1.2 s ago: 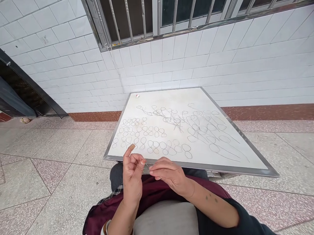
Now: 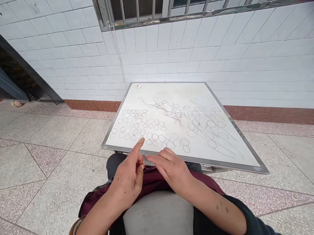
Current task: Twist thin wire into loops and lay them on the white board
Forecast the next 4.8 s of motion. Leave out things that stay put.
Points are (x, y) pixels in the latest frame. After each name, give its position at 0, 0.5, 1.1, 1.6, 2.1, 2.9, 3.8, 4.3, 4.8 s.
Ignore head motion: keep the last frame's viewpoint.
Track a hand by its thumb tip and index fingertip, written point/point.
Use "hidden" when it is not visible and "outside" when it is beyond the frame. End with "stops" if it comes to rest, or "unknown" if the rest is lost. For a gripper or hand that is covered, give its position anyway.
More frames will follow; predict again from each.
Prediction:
thin metal wire piece: (146, 166) (148, 166) (148, 165) (145, 163) (149, 162) (143, 162) (146, 158) (148, 160) (149, 160)
left hand: (142, 166)/(143, 142) (145, 166)/(147, 143) (145, 165)/(152, 151) (144, 159)/(141, 146) (148, 161)/(145, 149) (141, 167)/(138, 148) (140, 160)/(133, 146) (142, 160)/(139, 148) (144, 161)/(139, 150)
right hand: (156, 159)/(146, 160) (154, 162)/(145, 161) (153, 163)/(143, 162) (152, 160)/(146, 160) (151, 158)/(146, 160) (153, 156)/(145, 152) (155, 152)/(155, 153) (155, 152)/(152, 151) (156, 155)/(151, 150)

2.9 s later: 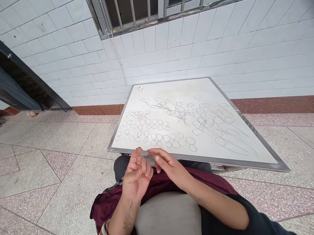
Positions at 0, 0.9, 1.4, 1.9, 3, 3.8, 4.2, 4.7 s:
thin metal wire piece: (146, 163) (150, 160) (152, 161) stops
left hand: (143, 168)/(140, 150) (143, 161)/(136, 148) (146, 161)/(142, 150) (147, 162)/(142, 151) (157, 165)/(148, 150) (145, 157)/(146, 147) (147, 159)/(143, 147) (148, 160)/(147, 148)
right hand: (155, 157)/(148, 153) (158, 152)/(158, 154) (158, 153)/(155, 152) (159, 155)/(154, 151) (153, 160)/(155, 160) stops

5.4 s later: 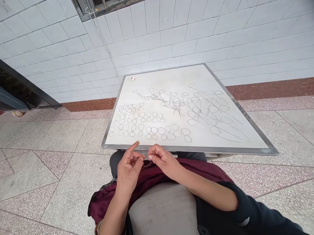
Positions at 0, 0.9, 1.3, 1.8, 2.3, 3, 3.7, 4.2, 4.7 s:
right hand: (149, 156)/(150, 157) (150, 151)/(149, 156) (149, 153)/(148, 153) (149, 152)/(151, 154) (148, 152)/(149, 156) (148, 156)/(147, 159) (153, 155)/(150, 160) (152, 154)/(144, 147) (152, 155)/(146, 151)

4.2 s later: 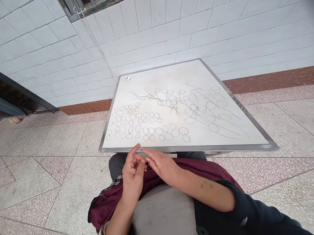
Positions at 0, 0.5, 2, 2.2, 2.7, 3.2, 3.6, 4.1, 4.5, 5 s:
thin metal wire piece: (147, 163) (147, 162) (148, 164) (148, 164) (149, 164) (147, 168) (145, 170) (147, 169) (147, 168) (148, 166)
left hand: (144, 158)/(139, 146) (144, 159)/(140, 145) (145, 161)/(141, 145) (145, 160)/(140, 146) (144, 160)/(140, 146) (146, 166)/(141, 149) (141, 165)/(134, 147) (145, 164)/(138, 146) (144, 165)/(140, 147) (141, 163)/(138, 148)
right hand: (149, 158)/(141, 151) (149, 159)/(143, 156) (151, 160)/(145, 161) (151, 160)/(147, 163) (153, 161)/(150, 167) (150, 164)/(151, 167) (149, 160)/(145, 162) (147, 165)/(145, 163) (147, 166)/(146, 167) (149, 159)/(150, 160)

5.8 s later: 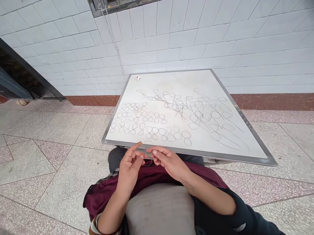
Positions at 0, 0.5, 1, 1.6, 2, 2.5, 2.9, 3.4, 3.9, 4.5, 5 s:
left hand: (143, 154)/(141, 144) (144, 154)/(141, 143) (145, 155)/(143, 144) (145, 155)/(143, 145) (149, 159)/(144, 144) (149, 162)/(146, 146) (143, 157)/(143, 146) (140, 154)/(136, 144) (144, 154)/(138, 144) (137, 154)/(136, 147) (140, 156)/(136, 146)
right hand: (153, 151)/(148, 153) (152, 151)/(152, 153) (149, 157)/(147, 144) (147, 160)/(147, 143) (149, 154)/(152, 145) (152, 151)/(148, 151) (151, 152)/(149, 150) (154, 148)/(150, 151) (151, 149)/(144, 145) (146, 154)/(143, 149) (145, 157)/(143, 152)

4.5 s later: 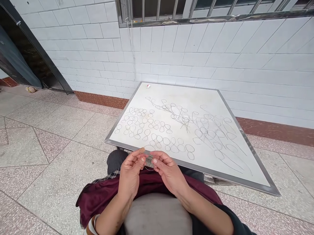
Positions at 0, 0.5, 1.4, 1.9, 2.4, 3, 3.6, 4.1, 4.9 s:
thin metal wire piece: (149, 163) (149, 165) (149, 165) (149, 166) (150, 167) (149, 167) (149, 168) (149, 168) (151, 172)
left hand: (145, 157)/(143, 150) (147, 160)/(143, 149) (147, 158)/(143, 149) (148, 159)/(145, 151) (150, 160)/(146, 150) (149, 161)/(144, 149) (149, 161)/(145, 150) (148, 161)/(144, 148) (152, 164)/(146, 150)
right hand: (153, 159)/(151, 154) (152, 162)/(150, 156) (152, 161)/(151, 156) (152, 162)/(152, 168) (152, 163)/(154, 168) (149, 162)/(153, 169) (151, 161)/(151, 167) (151, 162)/(151, 169) (154, 159)/(149, 158)

